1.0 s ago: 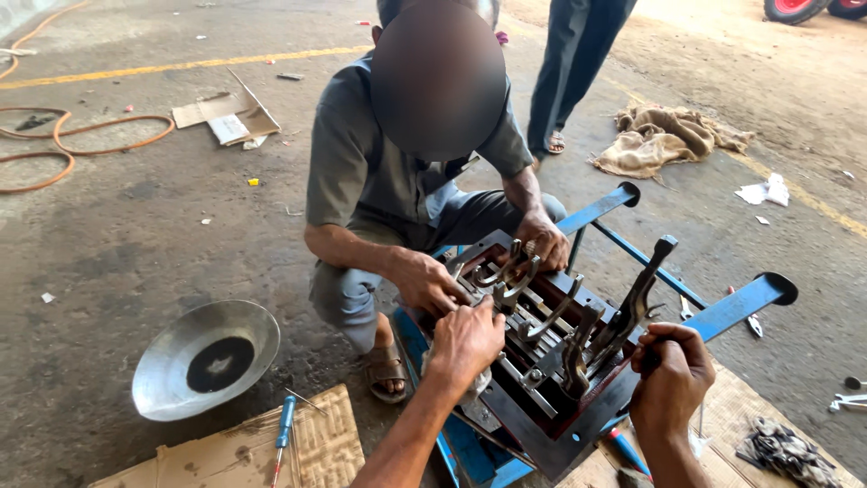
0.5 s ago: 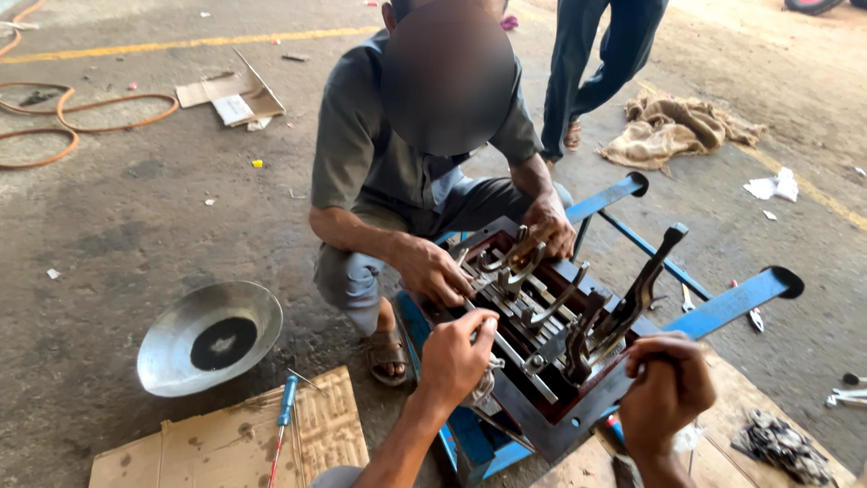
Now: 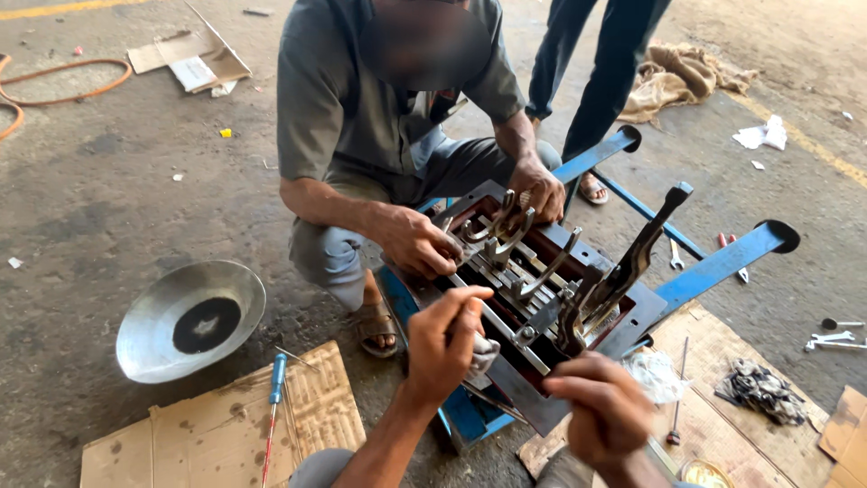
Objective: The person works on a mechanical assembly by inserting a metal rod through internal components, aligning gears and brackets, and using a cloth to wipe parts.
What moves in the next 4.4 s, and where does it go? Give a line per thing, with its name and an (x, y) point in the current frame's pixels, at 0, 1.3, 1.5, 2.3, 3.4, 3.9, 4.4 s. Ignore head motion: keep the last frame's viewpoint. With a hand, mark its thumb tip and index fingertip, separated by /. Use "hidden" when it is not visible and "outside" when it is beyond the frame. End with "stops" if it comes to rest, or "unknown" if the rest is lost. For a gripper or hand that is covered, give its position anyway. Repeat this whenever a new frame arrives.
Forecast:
dirty wiping cloth: (481, 355) (423, 370) (423, 369) (427, 366) stops
left hand: (473, 300)/(486, 291) (521, 333)/(510, 322) (522, 332)/(513, 320) (530, 332)/(510, 319) stops
right hand: (572, 376)/(558, 376) (618, 352)/(607, 344) (671, 310)/(656, 306) (657, 279)/(645, 278) (604, 251)/(595, 248) (607, 258)/(596, 257) (606, 260)/(597, 256)

